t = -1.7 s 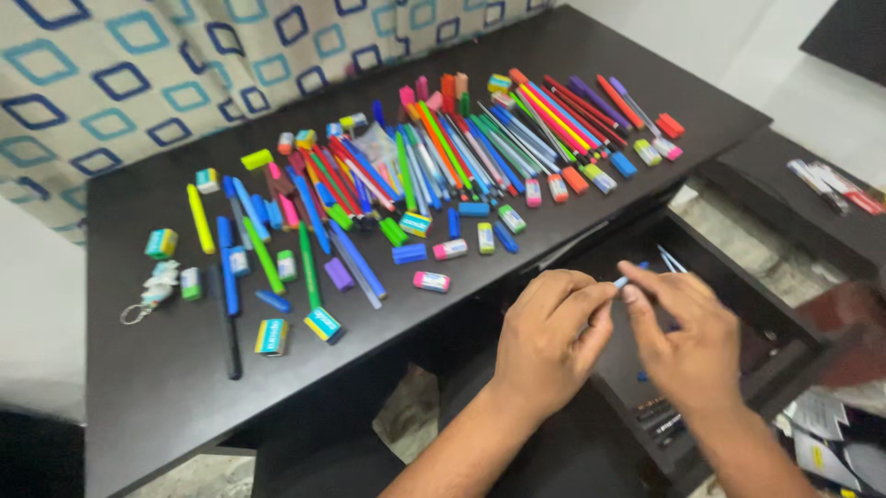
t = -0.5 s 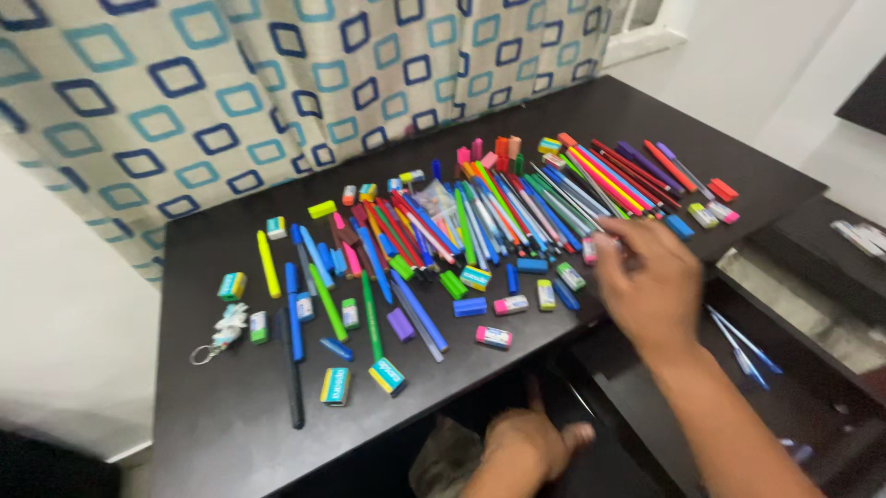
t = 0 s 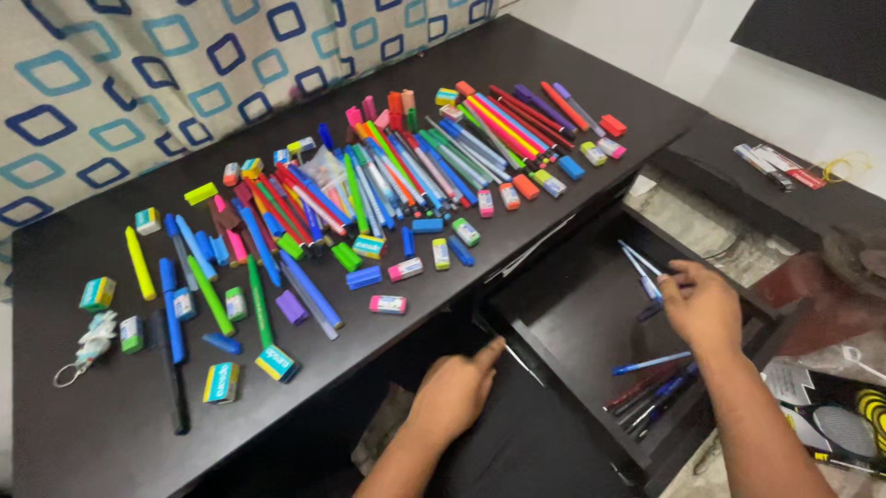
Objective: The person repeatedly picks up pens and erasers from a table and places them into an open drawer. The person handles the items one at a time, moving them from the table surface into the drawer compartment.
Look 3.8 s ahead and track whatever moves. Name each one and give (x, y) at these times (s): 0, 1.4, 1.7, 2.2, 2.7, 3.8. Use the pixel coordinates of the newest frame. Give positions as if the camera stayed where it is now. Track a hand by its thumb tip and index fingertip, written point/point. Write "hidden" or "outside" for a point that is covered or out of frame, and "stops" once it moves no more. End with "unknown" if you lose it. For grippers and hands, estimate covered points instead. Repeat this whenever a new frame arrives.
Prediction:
light blue pen with blue cap: (641, 274) (611, 290) (598, 293) (601, 296) (560, 250) (315, 173)
left hand: (490, 385)/(497, 343) (573, 327)/(552, 270) (561, 325)/(552, 276) (574, 326)/(568, 318) (550, 304)/(539, 282) (341, 253)/(281, 205)
right hand: (665, 277)/(676, 264) (632, 312)/(630, 301) (629, 298)/(623, 284) (627, 295)/(631, 265) (563, 276)/(559, 243) (372, 191)/(382, 174)

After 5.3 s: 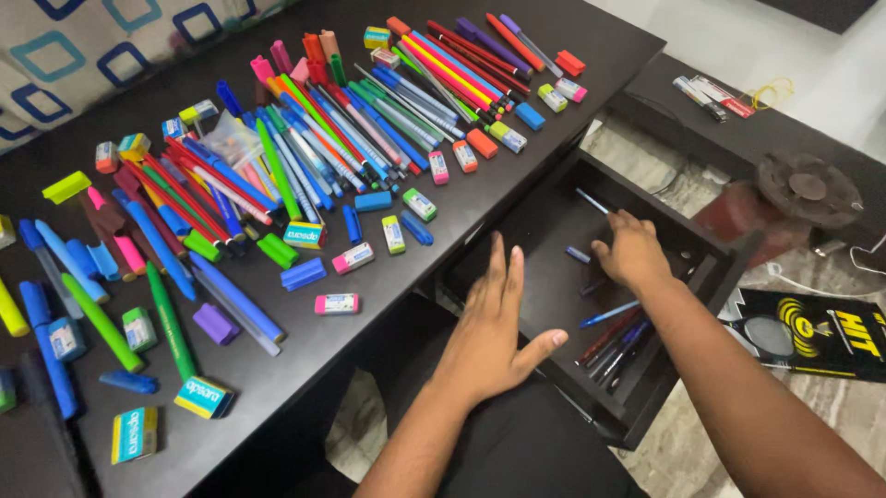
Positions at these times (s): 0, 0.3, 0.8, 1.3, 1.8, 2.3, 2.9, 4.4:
light blue pen with blue cap: (599, 206) (590, 234) (590, 250) (592, 227) (569, 199) (426, 178) (319, 141) hidden
left hand: (563, 334)/(513, 247) (556, 321)/(501, 248) (545, 310)/(492, 247) (564, 331)/(499, 240) (478, 336)/(355, 210) (159, 291)/(106, 199) (65, 312)/(115, 204) (192, 317)/(227, 204)
right hand: (595, 243)/(611, 210) (593, 247)/(602, 225) (604, 236)/(600, 236) (602, 260)/(596, 246) (586, 248)/(597, 222) (462, 220)/(472, 203) (332, 151)/(344, 142) (530, 266)/(561, 215)

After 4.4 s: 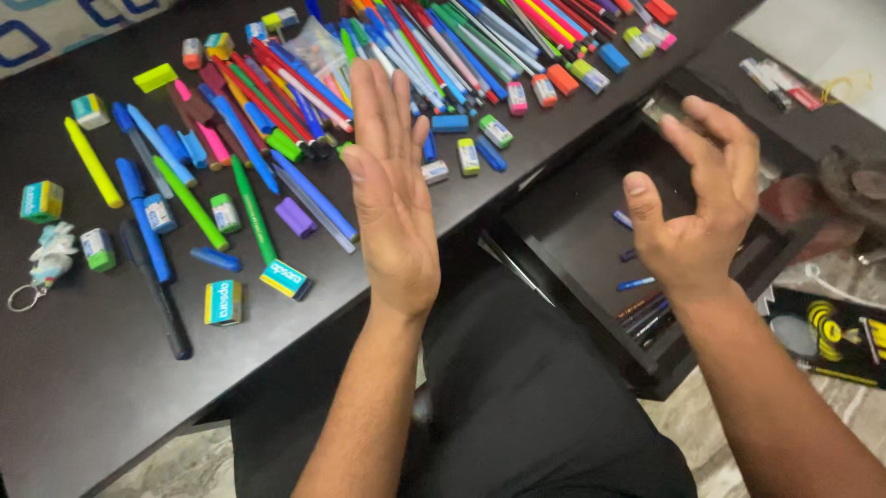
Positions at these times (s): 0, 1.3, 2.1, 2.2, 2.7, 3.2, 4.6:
clear pen with blue ends: hidden hidden (690, 270) (684, 272) (673, 280) (691, 265) (310, 163)
left hand: (348, 159)/(358, 76) (618, 221)/(599, 202) (622, 227)/(598, 204) (622, 227)/(598, 205) (620, 227)/(598, 207) (642, 249)/(616, 204) (159, 295)/(54, 241)
right hand: (627, 173)/(665, 125) (669, 309)/(666, 258) (673, 282)/(682, 281) (683, 278)/(696, 273) (684, 263)/(717, 245) (687, 239)/(706, 217) (372, 179)/(366, 146)

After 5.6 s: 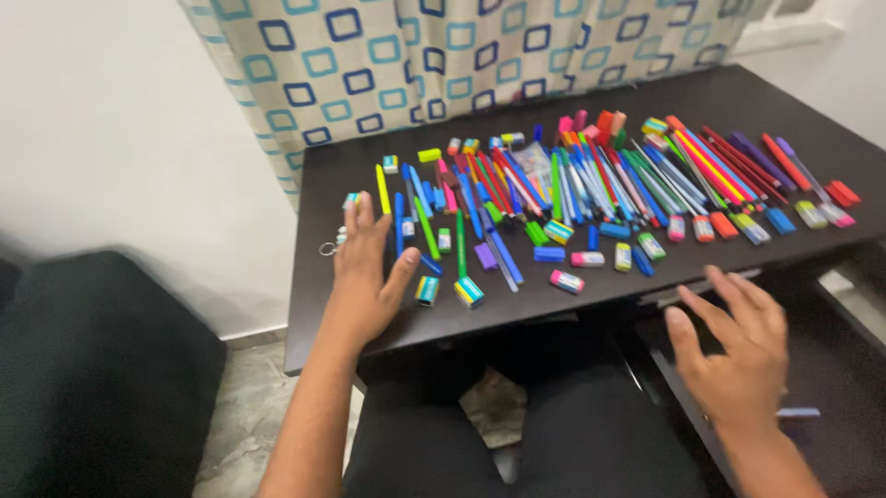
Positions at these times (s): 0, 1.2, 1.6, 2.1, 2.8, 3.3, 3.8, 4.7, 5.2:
black pen: hidden (759, 429) (751, 380) (715, 356) (719, 360) (768, 355) (842, 348) (580, 178) hidden
left hand: (415, 255)/(386, 216) (773, 412)/(754, 345) (749, 375)/(720, 327) (749, 376)/(718, 331) (756, 377)/(733, 321) (595, 332)/(580, 250) (390, 259)/(351, 214) (396, 259)/(364, 222) (412, 257)/(390, 218)
right hand: (674, 311)/(686, 296) (780, 435)/(780, 419) (840, 407)/(808, 400) (727, 357)/(730, 338) (717, 372)/(743, 349) (738, 346)/(730, 343) (794, 358)/(857, 362) (593, 180)/(605, 180) (816, 388)/(825, 374)

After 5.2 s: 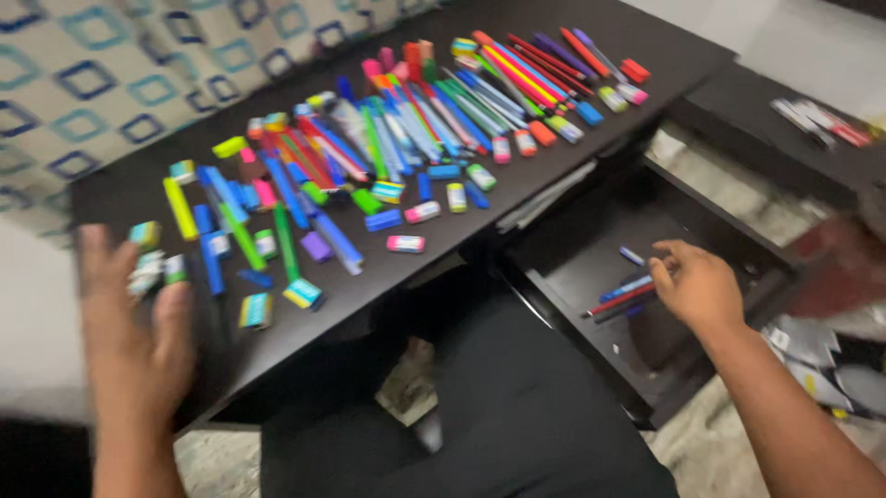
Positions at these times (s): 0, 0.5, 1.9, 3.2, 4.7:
gray pen with blue cap: (626, 313) (634, 304) (651, 256) (216, 193) hidden
left hand: (180, 279)/(129, 240) (609, 301)/(612, 298) (625, 291)/(618, 279) (248, 207)/(209, 207) (601, 310)/(602, 291)
right hand: (651, 261)/(656, 246) (673, 279)/(671, 274) (675, 238)/(677, 257) (654, 257)/(659, 281) (649, 279)/(652, 267)

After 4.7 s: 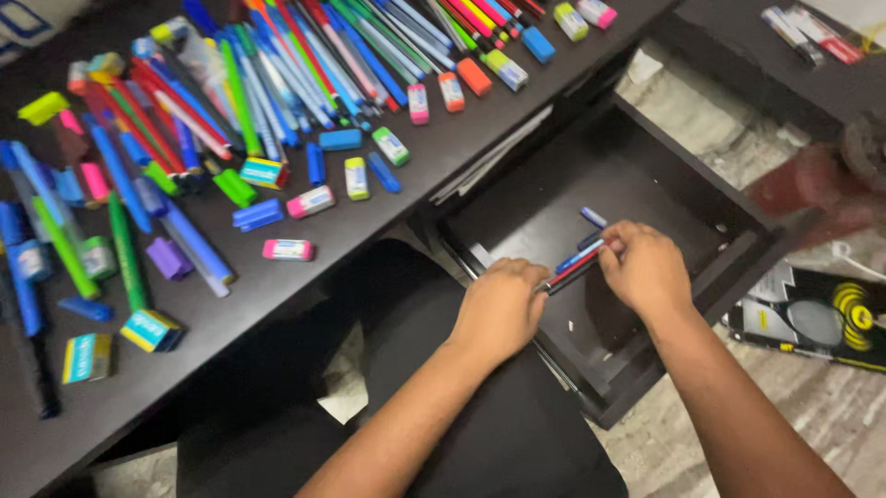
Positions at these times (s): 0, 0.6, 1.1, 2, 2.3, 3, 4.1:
black pen: (576, 275) (599, 270) (603, 247) (443, 240) (339, 211) (88, 163) (106, 183)
left hand: (543, 302)/(545, 279) (555, 285)/(556, 284) (566, 284)/(556, 277) (286, 253)/(268, 204) outside outside (187, 302)/outside
right hand: (605, 252)/(608, 238) (622, 265)/(624, 243) (611, 229)/(629, 227) (474, 298)/(484, 262) (320, 305)/(342, 265) outside/(5, 215) (426, 227)/(466, 187)

